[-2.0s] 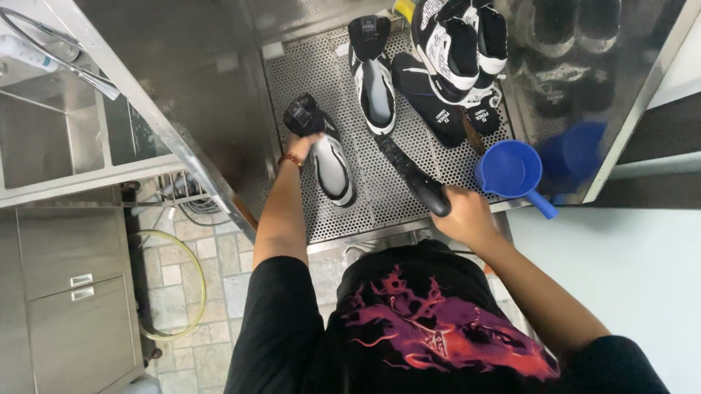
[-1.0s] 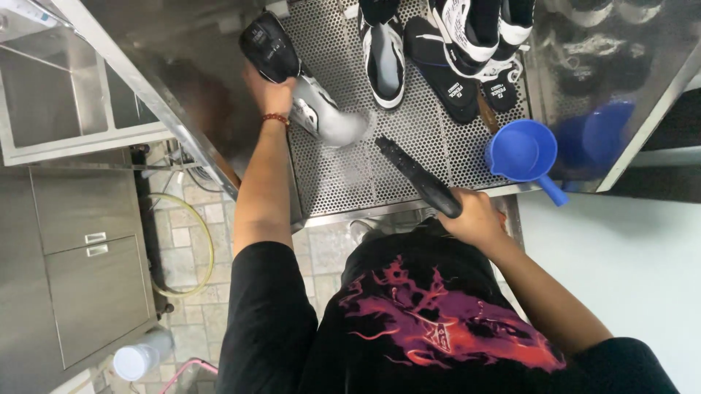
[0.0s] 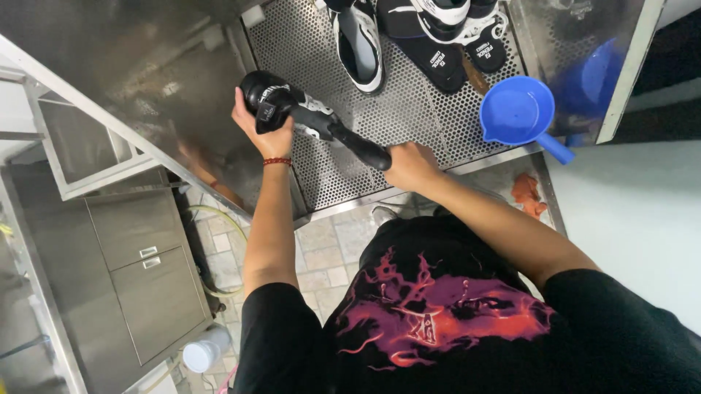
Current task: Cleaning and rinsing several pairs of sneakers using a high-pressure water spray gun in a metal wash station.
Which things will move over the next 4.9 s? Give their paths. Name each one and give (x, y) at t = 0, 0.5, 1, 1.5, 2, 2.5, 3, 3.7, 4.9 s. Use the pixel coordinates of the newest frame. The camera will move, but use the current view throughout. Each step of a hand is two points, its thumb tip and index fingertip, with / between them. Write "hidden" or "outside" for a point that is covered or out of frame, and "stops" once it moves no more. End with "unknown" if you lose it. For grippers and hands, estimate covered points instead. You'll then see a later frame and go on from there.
black and white sneaker: (287, 107) (313, 117) (321, 117) (317, 112) (315, 107) (318, 104) (310, 105) stops
black spray gun with yellow trigger: (357, 144) (359, 143) (362, 140) (357, 129) (351, 121) (349, 117) (348, 119) stops
left hand: (288, 115)/(236, 88) (321, 133)/(274, 104) (327, 125)/(285, 100) (326, 122)/(282, 95) (327, 119)/(280, 90) (332, 107)/(281, 86) (325, 117)/(275, 91) (326, 113)/(274, 91) (326, 106)/(271, 86)
right hand: (388, 165)/(389, 162) (383, 160)/(385, 155) (380, 157)/(385, 151) (374, 144)/(378, 137) (371, 132)/(376, 125) (363, 129)/(370, 123) stops

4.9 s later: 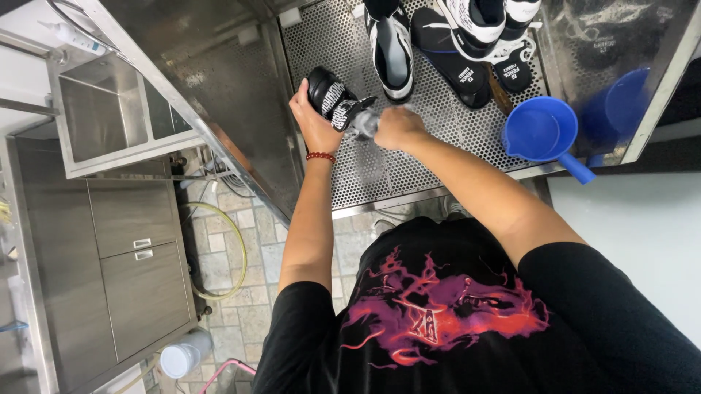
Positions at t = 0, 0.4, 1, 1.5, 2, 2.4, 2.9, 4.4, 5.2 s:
black and white sneaker: (337, 103) (336, 104) (317, 99) (309, 105) (309, 104) (310, 111) (318, 111) (320, 158) (333, 166)
black spray gun with yellow trigger: (368, 124) (368, 122) (374, 136) (369, 132) (364, 127) (364, 125) (362, 123) (366, 161) (362, 181)
left hand: (351, 104)/(300, 78) (351, 104)/(302, 77) (318, 105)/(267, 76) (321, 111)/(262, 80) (318, 111)/(260, 83) (322, 115)/(266, 88) (329, 113)/(275, 89) (342, 188)/(283, 171) (321, 188)/(339, 183)
right hand: (383, 133)/(389, 128) (380, 135)/(383, 116) (399, 153)/(401, 147) (388, 150)/(391, 139) (386, 144)/(388, 135) (388, 142)/(390, 135) (383, 139)/(382, 133) (391, 175)/(393, 172) (381, 197)/(385, 191)

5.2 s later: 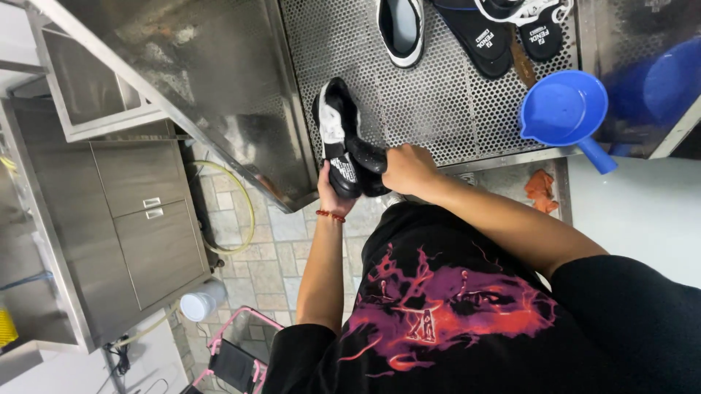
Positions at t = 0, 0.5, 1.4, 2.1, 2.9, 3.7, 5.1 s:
black and white sneaker: (338, 136) (316, 113) (307, 119) (307, 127) (310, 123) (317, 122) (293, 47)
black spray gun with yellow trigger: (369, 155) (378, 140) (361, 136) (359, 129) (362, 117) (368, 110) (427, 147)
left hand: (326, 160)/(345, 154) (309, 158)/(309, 141) (306, 160)/(306, 144) (303, 163)/(313, 152) (309, 164)/(311, 149) (316, 165)/(317, 146) (306, 105)/(270, 75)
right hand: (389, 173)/(393, 166) (398, 158)/(400, 154) (384, 155)/(385, 149) (381, 144)/(383, 142) (387, 138)/(385, 130) (378, 129)/(381, 125) (447, 173)/(450, 159)

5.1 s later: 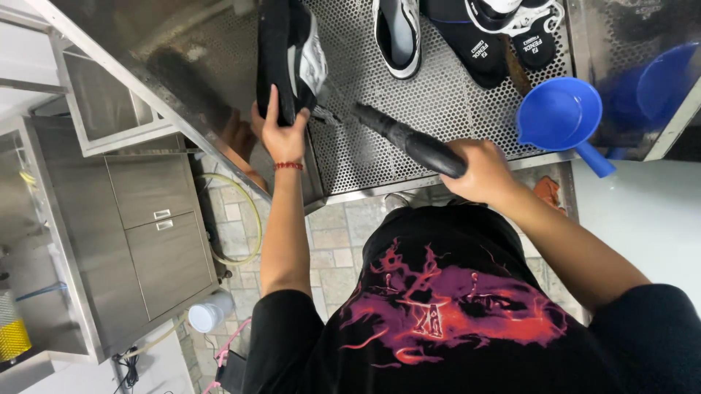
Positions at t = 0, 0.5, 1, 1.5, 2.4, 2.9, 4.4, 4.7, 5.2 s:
black and white sneaker: (294, 60) (297, 42) (304, 38) (267, 37) (277, 63) (291, 70) (308, 75) (301, 76) (290, 85)
black spray gun with yellow trigger: (422, 147) (501, 147) (511, 148) (513, 122) (428, 77) (414, 45) (390, 44) (379, 46) (368, 51)
left hand: (307, 113)/(273, 86) (303, 96)/(272, 67) (304, 90)/(277, 61) (263, 88)/(253, 61) (266, 113)/(268, 92) (275, 119)/(281, 99) (277, 130)/(280, 97) (276, 134)/(277, 103) (273, 142)/(276, 116)
right hand: (442, 171)/(444, 157) (531, 178)/(533, 151) (542, 177)/(547, 161) (534, 159)/(539, 135) (452, 104)/(455, 90) (449, 74)/(456, 65) (421, 72)/(421, 74) (409, 72)/(410, 77) (395, 72)/(400, 79)

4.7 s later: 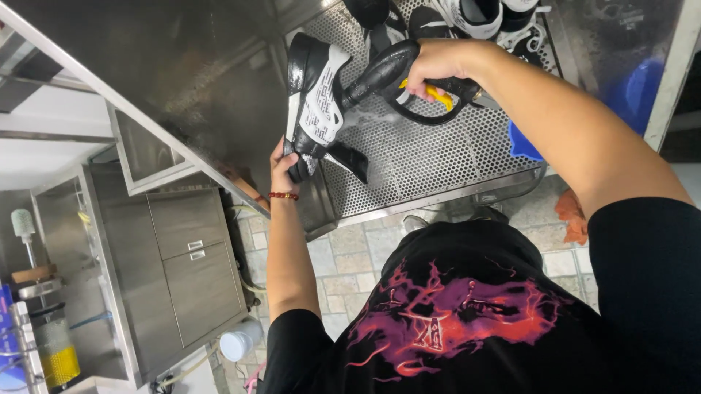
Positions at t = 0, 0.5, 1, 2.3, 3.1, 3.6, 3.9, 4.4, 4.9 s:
black and white sneaker: (315, 102) (306, 111) (312, 108) (272, 56) (297, 53) (308, 71) (308, 70) (272, 50) (271, 72)
black spray gun with yellow trigger: (387, 69) (377, 74) (378, 69) (496, 137) (510, 144) (500, 137) (495, 122) (483, 135) (483, 147)
left hand: (294, 157)/(295, 128) (292, 164)/(294, 140) (298, 161)/(300, 138) (264, 83)/(257, 74) (307, 106)/(262, 58) (309, 126)/(289, 72) (310, 126)/(285, 72) (278, 85)/(254, 76) (260, 97)/(273, 87)
right hand: (416, 91)/(418, 96) (404, 92)/(409, 98) (407, 91)/(409, 94) (529, 176)/(522, 143) (555, 160)/(555, 137) (542, 143)/(549, 131) (536, 145)/(539, 127) (519, 162)/(522, 142) (509, 174)/(512, 160)

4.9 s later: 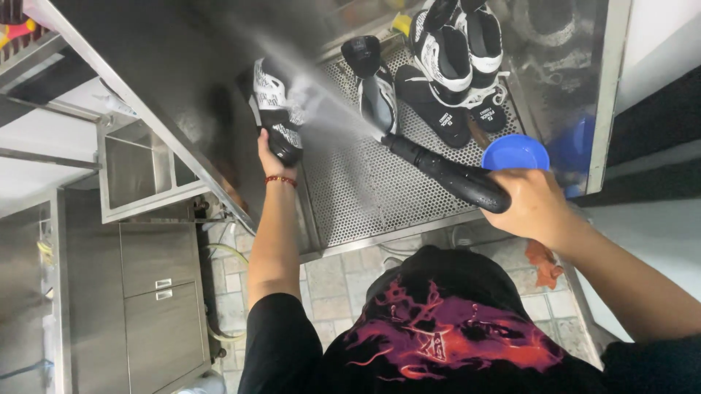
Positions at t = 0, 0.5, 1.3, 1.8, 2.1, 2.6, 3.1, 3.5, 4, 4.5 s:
black and white sneaker: (274, 109) (292, 115) (296, 90) (291, 101) (291, 104) (309, 115) (323, 118) (325, 119) (330, 118) (331, 118)
black spray gun with yellow trigger: (460, 180) (483, 174) (447, 119) (405, 85) (402, 81) (375, 107) (371, 124) (374, 129) (390, 153) (392, 153)
left hand: (261, 130)/(274, 123) (270, 146)/(287, 136) (263, 136)/(255, 102) (259, 152)/(255, 117) (253, 156)/(252, 122) (273, 169)/(268, 134) (279, 173)/(276, 136) (283, 171)/(280, 134) (284, 171)/(282, 131) (288, 175)/(282, 134)
right hand: (482, 203)/(484, 191) (502, 199)/(502, 177) (466, 153)/(460, 144) (431, 114)/(423, 116) (431, 111)/(422, 114) (398, 129)/(394, 135) (382, 147)/(380, 149) (378, 153)/(377, 154) (376, 153)/(373, 152) (373, 153)/(367, 158)

